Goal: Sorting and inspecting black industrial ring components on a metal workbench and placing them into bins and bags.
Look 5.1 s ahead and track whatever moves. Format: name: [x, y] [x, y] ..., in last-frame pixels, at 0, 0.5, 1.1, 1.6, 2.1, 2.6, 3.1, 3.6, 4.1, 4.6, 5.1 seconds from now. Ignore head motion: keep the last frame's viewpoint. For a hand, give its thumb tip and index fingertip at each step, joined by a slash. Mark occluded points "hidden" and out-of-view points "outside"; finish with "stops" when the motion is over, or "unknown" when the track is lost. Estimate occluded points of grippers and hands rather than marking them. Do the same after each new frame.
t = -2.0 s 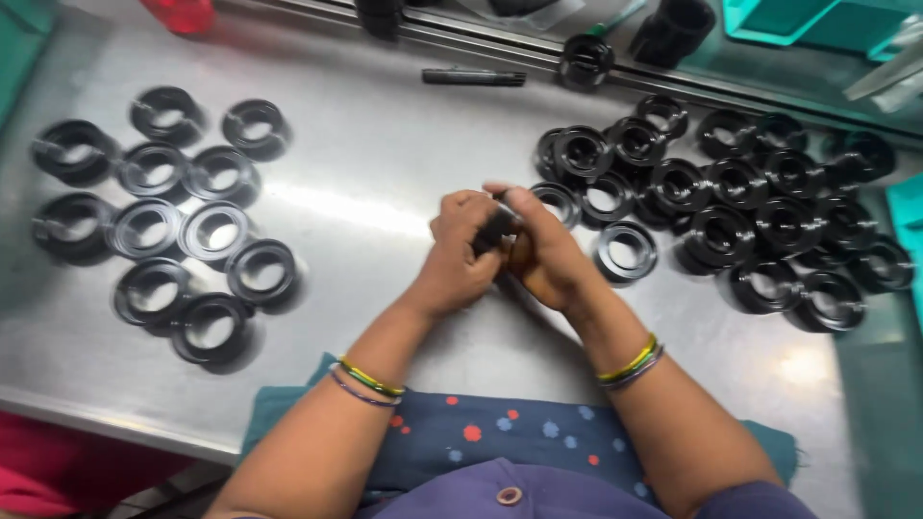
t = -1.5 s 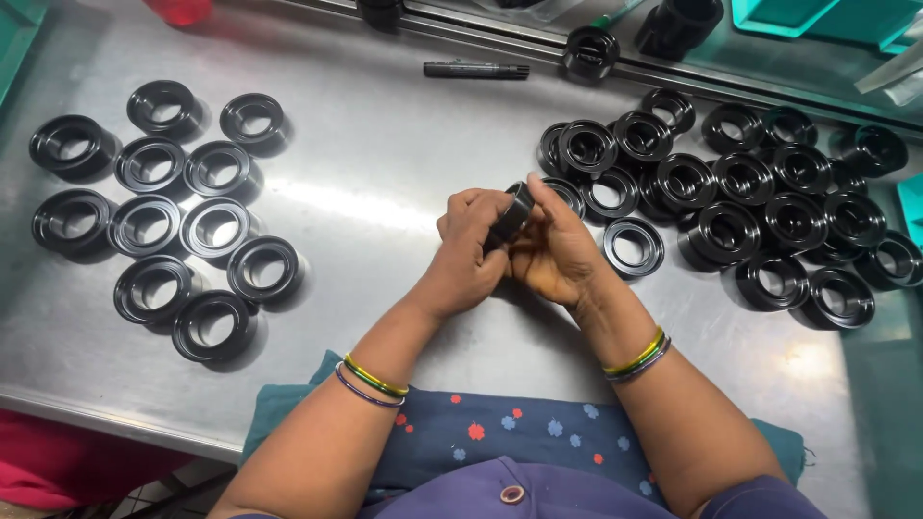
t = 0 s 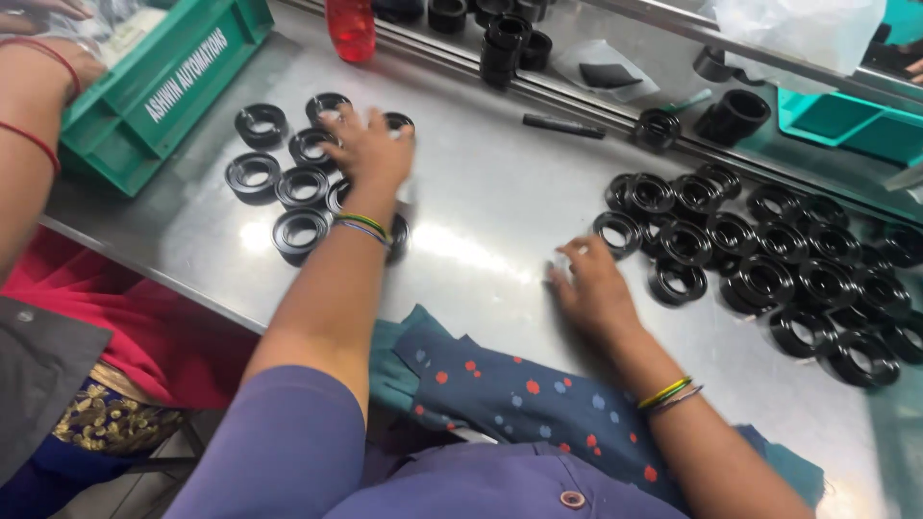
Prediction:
black metal ring: [330, 111] [348, 107] [414, 177] stops
black metal ring: [395, 130] [397, 131] [456, 158] stops
black metal ring: [261, 124] [261, 124] [261, 124] [293, 126] [354, 158] [373, 164] stops
black metal ring: [312, 147] [323, 147] [423, 218] stops
black metal ring: [473, 197] [473, 197] [473, 197] [473, 197] [473, 197] [473, 197] [483, 197] [542, 210] [572, 227] [562, 223] [554, 230]
black metal ring: [252, 173] [252, 173] [252, 173] [237, 176] [300, 178] [326, 180] stops
black metal ring: [301, 187] [301, 187] hidden hidden [312, 216] [324, 223] stops
left hand: [408, 131]/[371, 107] [390, 136]/[349, 107] [354, 121]/[304, 83] [367, 154]/[320, 122] [412, 195]/[377, 151] [512, 222]/[482, 175] [498, 221]/[488, 203] [550, 234]/[551, 213] [553, 261]/[575, 226] [551, 254]/[571, 222] [552, 249]/[569, 222]
right hand: [556, 273]/[563, 249] [544, 282]/[552, 263] [552, 284]/[559, 263] [545, 285]/[552, 267] [550, 292]/[557, 272] [558, 295]/[564, 277] [551, 281]/[558, 266] [573, 203]/[563, 202] [586, 197]/[553, 211] [581, 201]/[557, 202] [565, 207]/[560, 191]

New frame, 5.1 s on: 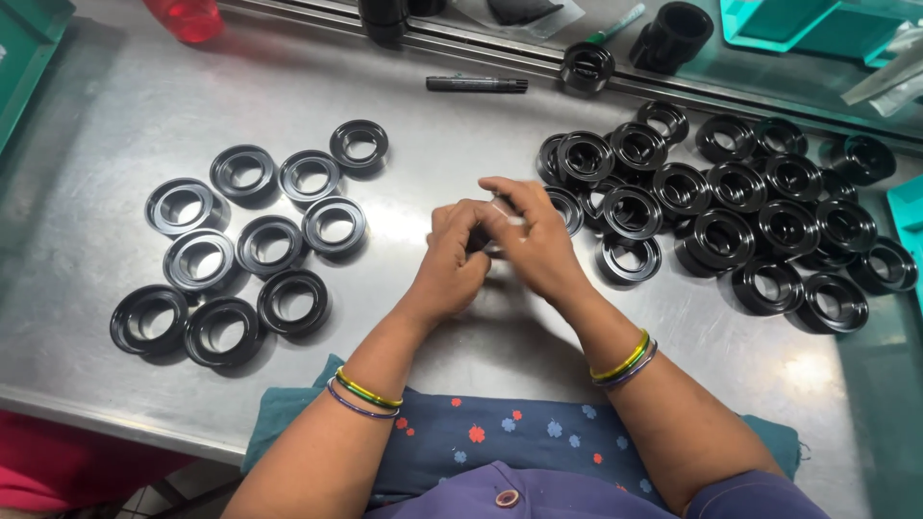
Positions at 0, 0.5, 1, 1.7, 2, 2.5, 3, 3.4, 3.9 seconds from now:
black metal ring: [359, 144] [359, 144] [359, 144] [444, 210] [471, 226] [482, 216] [480, 215] [474, 254] [648, 329]
black metal ring: [335, 226] [335, 226] [335, 226] [335, 226] [335, 226] [335, 226] [335, 226] [335, 226] [371, 238]
black metal ring: [486, 228] [457, 258] [559, 227] [567, 208] stops
left hand: [486, 253]/[501, 218] [405, 193]/[442, 217] [435, 222]/[394, 184] [459, 220]/[453, 212] [469, 256]/[476, 211] [473, 258]/[481, 208] [478, 242]/[488, 213] [433, 212]/[459, 249] [455, 250]/[406, 209]
right hand: [489, 207]/[484, 183] [474, 277]/[473, 264] [553, 258]/[559, 231] [493, 205]/[483, 207] [490, 195]/[463, 209] [490, 194]/[472, 186] [481, 214]/[477, 185] [476, 229]/[472, 248] [631, 354]/[640, 342]

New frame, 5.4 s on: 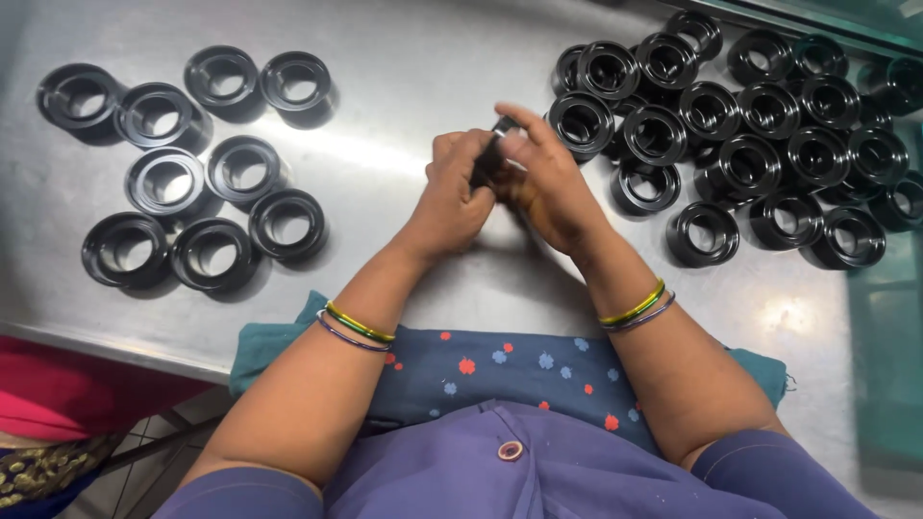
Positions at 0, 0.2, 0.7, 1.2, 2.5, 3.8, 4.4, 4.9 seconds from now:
black metal ring: [296, 82] [296, 82] [296, 82] [296, 82] [314, 65] [507, 156] stops
black metal ring: [492, 150] [495, 152] [497, 148] [488, 153] [725, 197] [733, 233] stops
left hand: [482, 191]/[500, 139] [498, 191]/[507, 154] [484, 194]/[507, 145] [445, 123]/[471, 134] [336, 89]/[309, 67] [501, 199]/[518, 160] [503, 197]/[522, 160] [496, 201]/[522, 152]
right hand: [513, 140]/[497, 112] [484, 180]/[490, 116] [523, 118]/[483, 126] [483, 147]/[491, 144] [679, 220]/[702, 187] [490, 146]/[495, 118] [512, 142]/[503, 114] [523, 135]/[496, 124]

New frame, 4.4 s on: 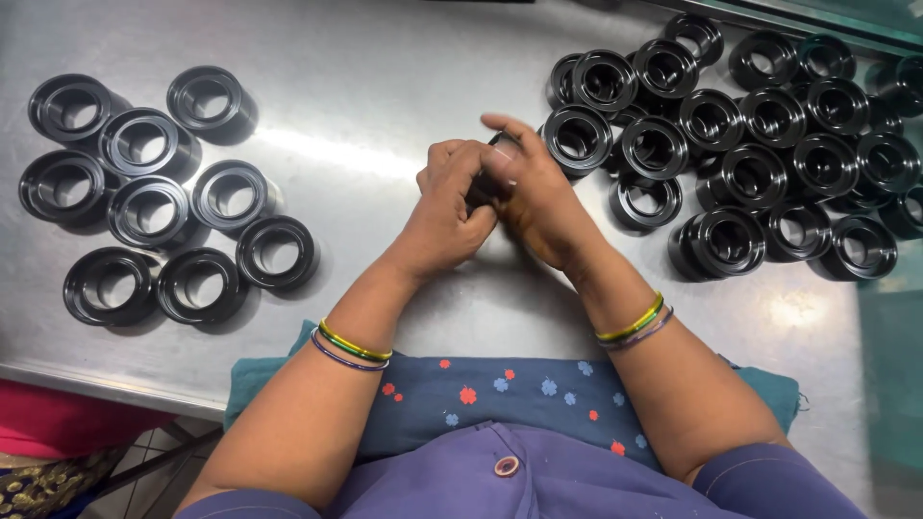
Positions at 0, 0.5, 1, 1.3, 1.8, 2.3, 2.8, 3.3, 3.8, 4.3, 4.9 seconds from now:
black metal ring: [493, 164] [492, 168] [482, 161] [482, 154] [463, 175] [785, 310] [793, 293] stops
black metal ring: [205, 98] [205, 98] [205, 98] [205, 98] [216, 110] [227, 121] [237, 131] [431, 138] [521, 172] [514, 184] [517, 165]
left hand: [488, 208]/[507, 170] [481, 212]/[506, 162] [433, 138]/[465, 160] [433, 129]/[473, 137] [394, 115]/[492, 123] [332, 132]/[261, 105] [335, 141]/[287, 115] [435, 132]/[441, 134] [490, 212]/[520, 164] [500, 209]/[523, 169] [500, 209]/[519, 157]
right hand: [495, 153]/[487, 121] [506, 144]/[479, 133] [513, 144]/[497, 159] [484, 179]/[492, 142] [466, 241]/[451, 194] [763, 330]/[779, 310] [498, 224]/[494, 194] [510, 164]/[494, 153] [540, 135]/[493, 140] [529, 151]/[506, 135] [517, 161]/[503, 129]

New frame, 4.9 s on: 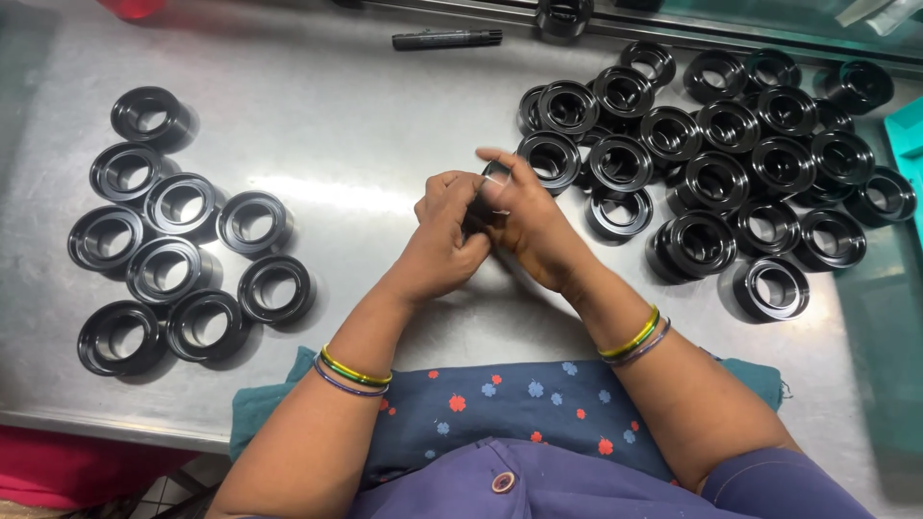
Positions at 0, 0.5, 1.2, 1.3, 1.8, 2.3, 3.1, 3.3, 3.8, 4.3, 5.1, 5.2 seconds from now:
black metal ring: [490, 195] [466, 174] [476, 196] [477, 197] [804, 233] [815, 176] [772, 239] stops
black metal ring: [252, 223] [252, 223] [252, 223] [252, 223] [302, 215] [352, 207] [460, 193] [457, 199] [468, 201] [466, 201] [435, 199] [414, 201]
left hand: [481, 238]/[493, 189] [439, 178]/[457, 176] [395, 159]/[476, 157] [398, 157]/[489, 161] [355, 174]/[283, 155] [380, 201]/[322, 188] [453, 225]/[464, 183] [458, 236]/[467, 188] [463, 239]/[484, 195] [464, 237]/[479, 196] [401, 169]/[435, 172] [383, 170]/[426, 161]
right hand: [490, 191]/[477, 164] [500, 177]/[478, 176] [455, 252]/[444, 208] [473, 266]/[455, 224] [787, 251]/[809, 220] [771, 178]/[780, 169] [502, 162]/[447, 202] [479, 190]/[458, 182] [490, 184]/[471, 181] [476, 197]/[469, 161] [452, 213]/[460, 191] [443, 238]/[443, 212]

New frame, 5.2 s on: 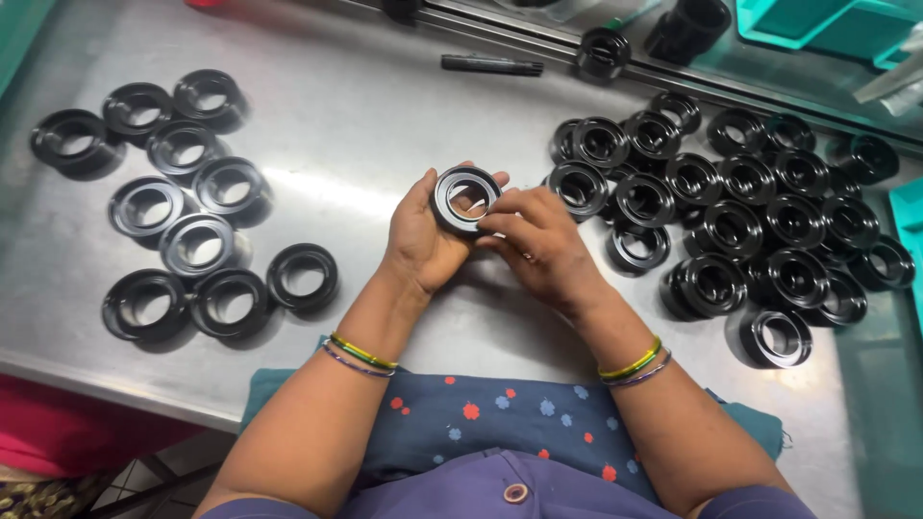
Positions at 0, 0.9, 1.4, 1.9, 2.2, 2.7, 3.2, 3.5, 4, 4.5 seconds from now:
black metal ring: [228, 185] [228, 185] [228, 185] [228, 185] [228, 185] [228, 185] [364, 220] [393, 252] stops
black metal ring: [196, 245] [196, 245] [196, 245] [196, 245] [196, 245] [196, 245] [196, 245] [196, 245] [207, 236] [211, 214]
black metal ring: [467, 200] [867, 280] [858, 276] hidden hidden hidden hidden hidden hidden [840, 287]
black metal ring: [144, 306] [144, 306] [144, 306] [144, 306] [144, 306] [144, 306] [144, 306] [144, 306] [149, 301] [168, 277]
black metal ring: [147, 206] [147, 206] [147, 206] [147, 206] [147, 206] [147, 206] [241, 200] [274, 218] [286, 211] [286, 211]
black metal ring: [206, 95] [206, 95] [206, 95] [206, 95] [206, 95] [256, 98] [365, 152] [407, 197] [409, 204] [427, 184]
black metal ring: [138, 110] [138, 110] [138, 110] [138, 110] [156, 94] [189, 91] [312, 120] [366, 150] stops
black metal ring: [69, 140] [69, 140] [69, 140] [69, 140] [88, 119] [126, 118] [243, 136] [298, 157] stops
left hand: [430, 172]/[471, 168] [475, 161]/[511, 176] [453, 147]/[456, 149] [221, 102]/[157, 70] [232, 110]/[200, 76] [267, 99]/[206, 84] [366, 153]/[321, 120] [389, 196]/[343, 143] [267, 241]/[192, 221] [454, 212]/[432, 188]
right hand: [485, 239]/[489, 215] [851, 301]/[871, 269] [841, 277]/[839, 260] [483, 312]/[470, 293] [470, 317]/[457, 291] [457, 326]/[448, 295] [461, 319]/[453, 292] [463, 311]/[455, 290] [464, 307]/[457, 287] [473, 299]/[466, 280]

